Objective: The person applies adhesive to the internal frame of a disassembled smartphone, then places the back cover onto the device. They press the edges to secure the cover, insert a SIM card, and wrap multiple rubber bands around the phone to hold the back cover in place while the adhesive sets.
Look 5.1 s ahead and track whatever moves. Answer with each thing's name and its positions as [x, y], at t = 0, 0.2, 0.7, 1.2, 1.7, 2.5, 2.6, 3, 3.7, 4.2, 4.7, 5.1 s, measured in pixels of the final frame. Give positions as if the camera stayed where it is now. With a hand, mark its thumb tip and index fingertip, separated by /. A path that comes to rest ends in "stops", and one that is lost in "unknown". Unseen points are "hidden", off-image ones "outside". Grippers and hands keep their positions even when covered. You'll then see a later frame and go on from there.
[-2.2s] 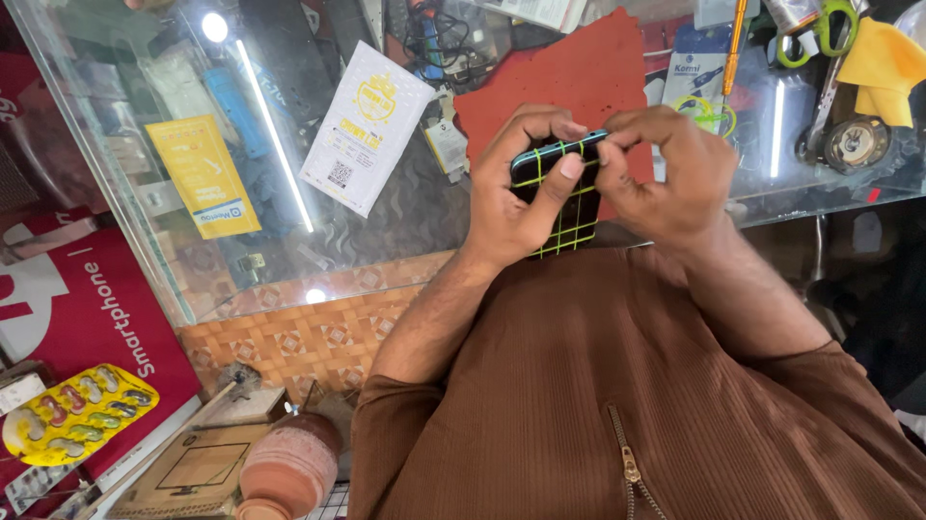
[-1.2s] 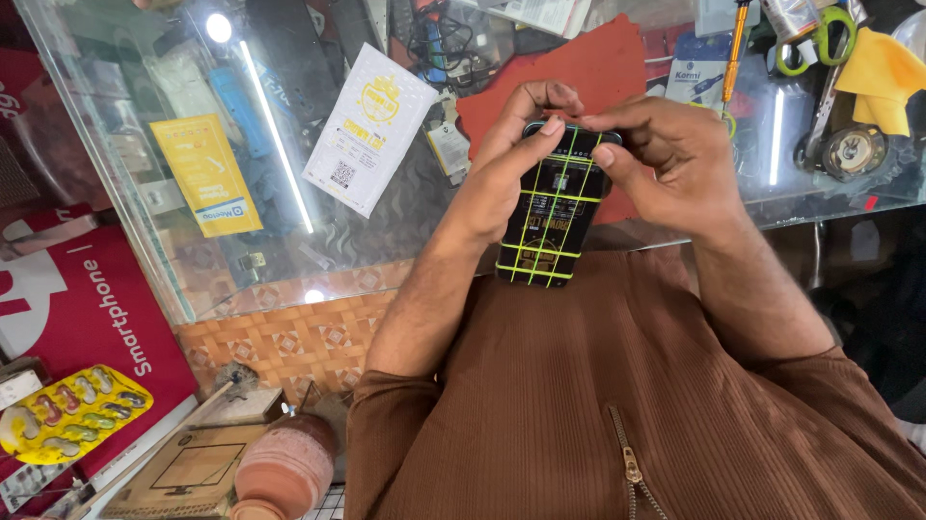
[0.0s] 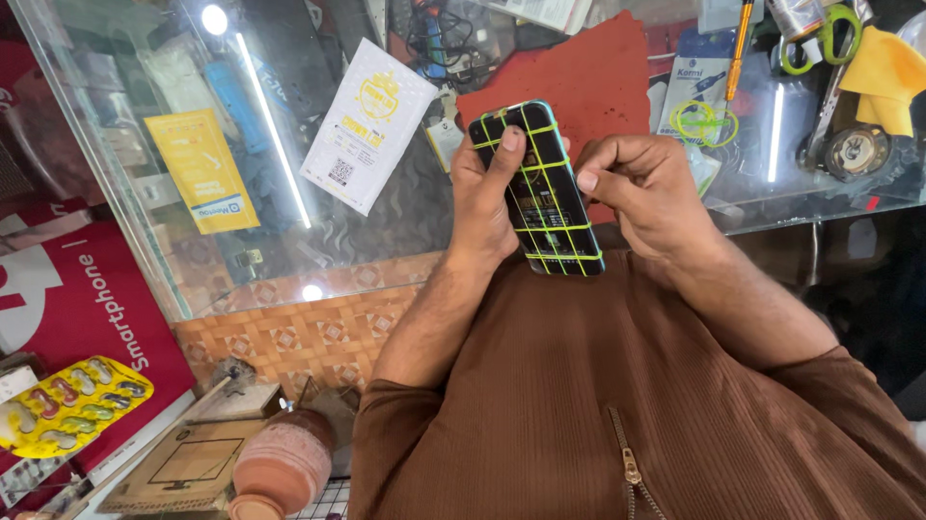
smartphone wrapped in green rubber bands: [540, 189] [541, 191] [538, 145] [539, 135] [555, 121] [567, 119] [568, 120] [562, 122] [559, 112] stops
left hand: [515, 136]/[531, 123] [521, 134]/[534, 124] [474, 96]/[520, 93] [472, 119]/[515, 70] [524, 133]/[518, 59] [561, 153]/[529, 51] [564, 155]/[528, 53] [560, 168]/[529, 47] [547, 174]/[522, 50] [553, 146]/[521, 54] [555, 153]/[523, 55] [548, 163]/[523, 56]
right hand: [582, 177]/[586, 182] [582, 180]/[589, 186] [582, 175]/[561, 142] [559, 194]/[558, 125] [584, 164]/[580, 100] [581, 136]/[573, 106] [586, 137]/[573, 106] [580, 149]/[571, 108] [570, 167]/[569, 103] [566, 145]/[569, 110] [567, 150]/[568, 112] [575, 152]/[567, 115]

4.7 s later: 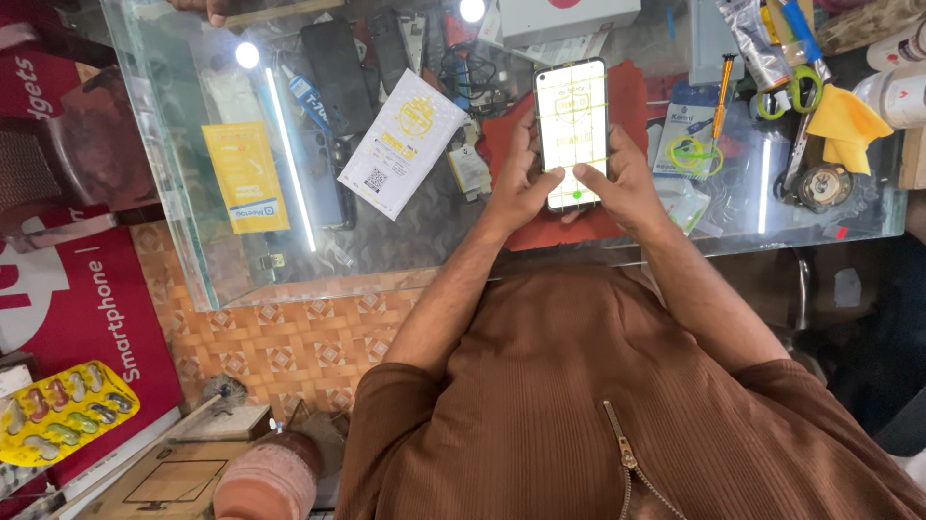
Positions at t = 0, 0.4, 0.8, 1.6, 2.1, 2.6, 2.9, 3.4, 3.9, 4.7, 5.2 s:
left hand: [569, 165]/[546, 86] [563, 173]/[545, 87] [563, 180]/[546, 84] [568, 153]/[546, 89] [569, 172]/[548, 91] [571, 165]/[547, 91] [571, 173]/[551, 92] [561, 183]/[551, 92] [565, 179]/[550, 91] [560, 189]/[548, 94] [561, 190]/[548, 91]
right hand: [578, 165]/[580, 135] [584, 168]/[579, 138] [587, 172]/[581, 128] [582, 162]/[580, 138] [591, 154]/[582, 139] [586, 167]/[584, 139] [578, 170]/[584, 135] [593, 170]/[582, 140] [600, 172]/[582, 140] [580, 178]/[581, 135] [596, 179]/[582, 131]

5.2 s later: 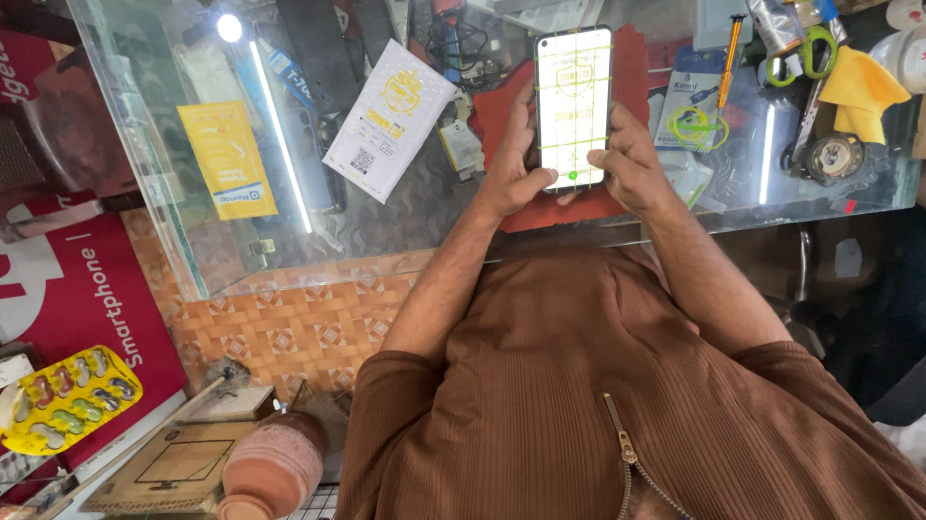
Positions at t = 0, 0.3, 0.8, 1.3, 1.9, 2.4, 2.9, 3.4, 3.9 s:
smartphone wrapped in green rubber bands: [573, 110] [573, 111] [572, 111] [569, 110] [569, 109] [567, 111] [558, 133] [560, 123] [594, 120]
left hand: [557, 169]/[542, 61] [561, 162]/[542, 58] [560, 171]/[544, 62] [557, 168]/[541, 60] [556, 166]/[542, 61] [565, 133]/[540, 56] [578, 118]/[543, 50] [563, 117]/[540, 52] [494, 180]/[518, 141]
right hand: [594, 156]/[579, 104] [584, 160]/[579, 104] [588, 167]/[578, 105] [586, 172]/[572, 111] [582, 173]/[571, 112] [586, 170]/[574, 116] [594, 126]/[594, 156] [597, 126]/[589, 139] [620, 117]/[623, 88]

